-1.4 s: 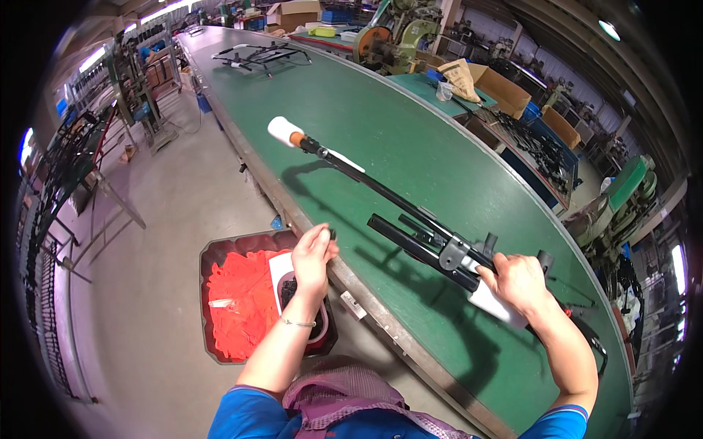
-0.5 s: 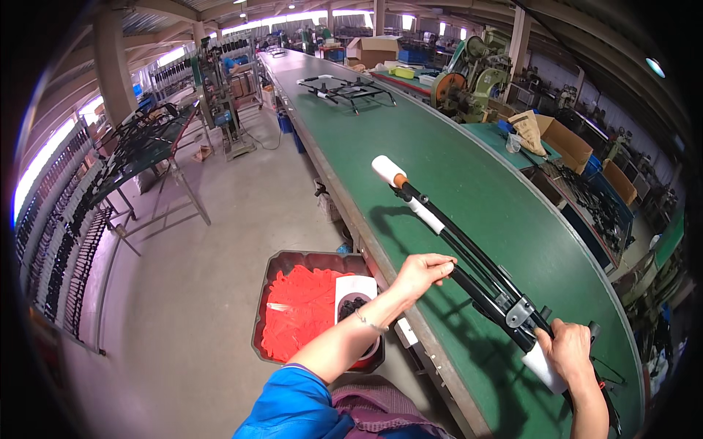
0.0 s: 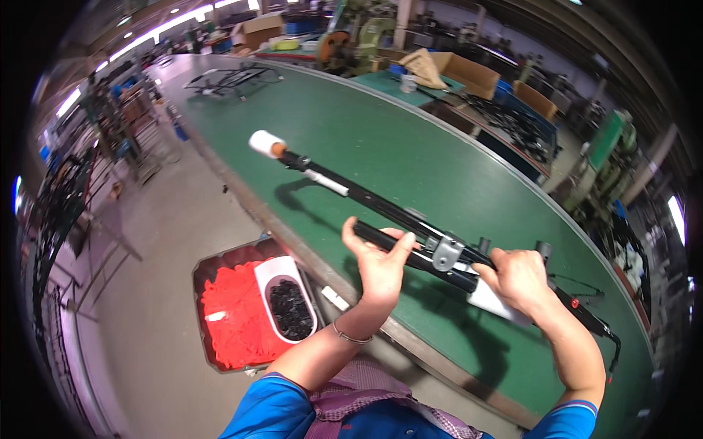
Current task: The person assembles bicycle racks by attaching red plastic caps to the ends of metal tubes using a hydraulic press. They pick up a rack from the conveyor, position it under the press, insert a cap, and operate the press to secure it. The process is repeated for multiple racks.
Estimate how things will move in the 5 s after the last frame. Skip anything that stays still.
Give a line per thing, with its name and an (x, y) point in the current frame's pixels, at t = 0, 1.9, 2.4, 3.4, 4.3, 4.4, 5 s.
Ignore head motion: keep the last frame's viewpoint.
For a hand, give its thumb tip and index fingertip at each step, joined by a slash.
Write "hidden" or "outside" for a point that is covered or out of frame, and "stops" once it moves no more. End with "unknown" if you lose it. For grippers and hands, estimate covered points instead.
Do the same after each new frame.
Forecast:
black tubular frame with white foam sleeves: (445, 252) hidden outside outside outside outside outside

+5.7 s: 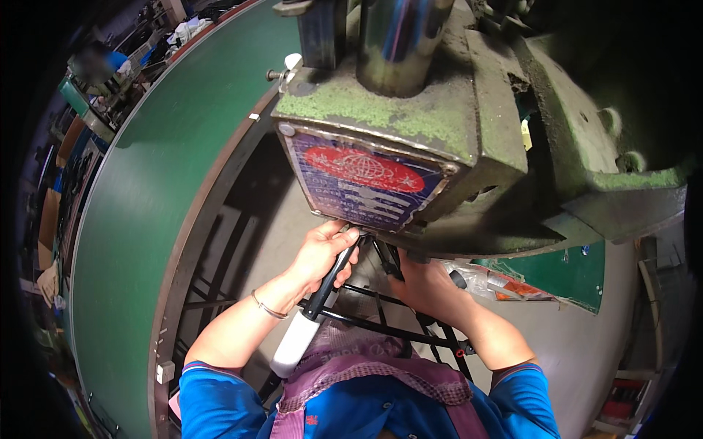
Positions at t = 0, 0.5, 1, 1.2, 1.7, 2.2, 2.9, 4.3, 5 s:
black tubular frame with white foam sleeves: (366, 263) (364, 273) (361, 276) (359, 277) (340, 279) (392, 242) (387, 269) (374, 269) (379, 270)
flat red plastic lever: hidden hidden hidden hidden hidden hidden (237, 436) (322, 271) (349, 249)
left hand: (355, 231)/(355, 242) (354, 234)/(357, 226) (349, 232)/(354, 234) (298, 261)/(295, 250) (297, 368)/(281, 344) outside (237, 432)/(234, 435) (338, 251)/(331, 266) (360, 241)/(348, 258)
right hand: (393, 277)/(400, 265) (393, 267)/(391, 247) (393, 271)/(390, 262) (396, 270)/(395, 248) (391, 264)/(398, 241) (446, 224)/(450, 190) (442, 235)/(450, 202) (410, 302)/(415, 262) (416, 306)/(423, 274)

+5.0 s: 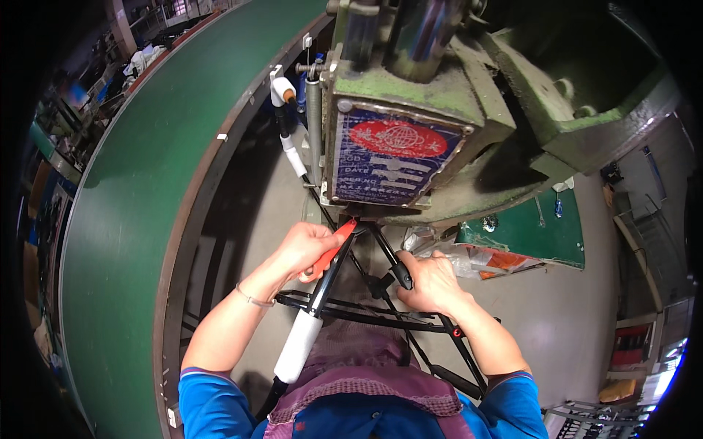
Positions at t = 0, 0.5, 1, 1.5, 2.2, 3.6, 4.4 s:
black tubular frame with white foam sleeves: (362, 263) (362, 264) (358, 264) (361, 260) (355, 270) (84, 377) (45, 220)
flat red plastic lever: (332, 247) (330, 246) (326, 248) (323, 251) (318, 273) hidden hidden
left hand: (341, 238)/(332, 255) (331, 243)/(324, 258) (332, 242)/(321, 258) (333, 239)/(326, 252) (309, 358)/(305, 354) unknown
right hand: (404, 290)/(404, 260) (404, 290)/(402, 264) (404, 291)/(407, 269) (406, 287)/(406, 257) (409, 297)/(410, 274) unknown

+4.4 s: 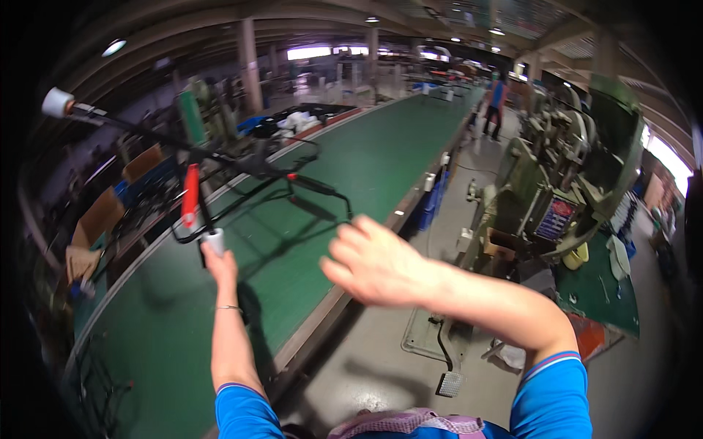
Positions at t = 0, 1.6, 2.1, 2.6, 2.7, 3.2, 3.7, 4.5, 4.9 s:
black tubular frame with white foam sleeves: (242, 176) (278, 188) stops
flat red plastic lever: (191, 195) (255, 163) stops
small metal rivet: hidden (569, 300) (501, 282) (495, 282) hidden hidden hidden hidden hidden
left hand: (225, 251)/(209, 237) (360, 378)/(359, 368) (379, 388)/(376, 381) (368, 398)/(364, 393) (370, 401)/(365, 396) outside outside outside (209, 425)/(201, 425)
right hand: (349, 278)/(348, 270) (570, 297)/(569, 297) (505, 284)/(503, 283) (497, 279)/(496, 284) (500, 278)/(497, 281) (465, 341)/(478, 340) (403, 371)/(414, 367) (327, 373)/(331, 368) (253, 356)/(258, 348)

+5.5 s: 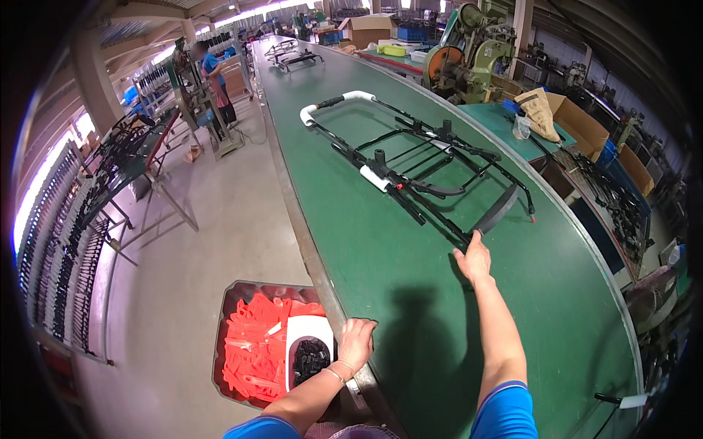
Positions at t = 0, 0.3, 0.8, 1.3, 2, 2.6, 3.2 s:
black tubular frame with white foam sleeves: (417, 162) (423, 177) (468, 338) (468, 375) (440, 416) (469, 419) (494, 415)
small black plastic plug: (375, 323) (369, 322) (363, 317) (355, 341) (376, 332) (398, 342) hidden
left hand: (368, 332)/(375, 323) (364, 331)/(369, 324) (361, 324)/(361, 315) (353, 343)/(354, 334) (367, 330)/(377, 322) (389, 354)/(396, 332) (463, 403)/(461, 386)
right hand: (457, 251)/(474, 236) (461, 273)/(468, 259) outside (437, 401)/(449, 387) (465, 435)/outside (490, 433)/(510, 436) (512, 434)/(533, 435)

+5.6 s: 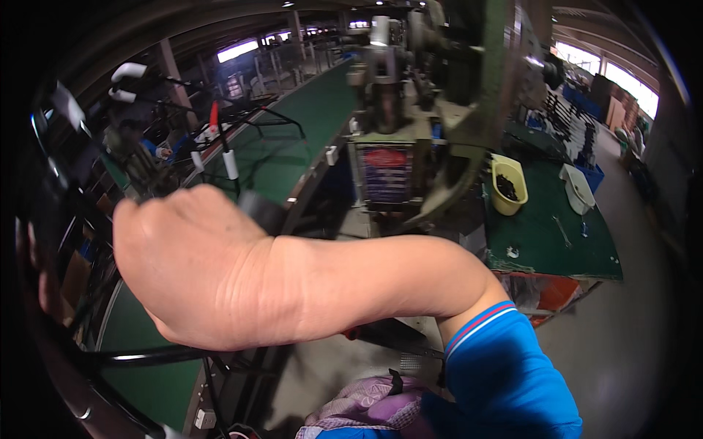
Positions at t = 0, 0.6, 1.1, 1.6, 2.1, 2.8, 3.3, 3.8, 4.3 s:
black tubular frame with white foam sleeves: (99, 318) (305, 318) (367, 326) (382, 331) (388, 322) (379, 284) (386, 277) (390, 287) (393, 287)
right hand: (164, 291)/(157, 266) (358, 345)/(356, 331) (404, 352)/(410, 338) (416, 353)/(422, 339) (423, 340)/(425, 327) (413, 305)/(416, 292) (418, 286)/(416, 273) (419, 288)/(419, 284) (417, 288)/(420, 277)

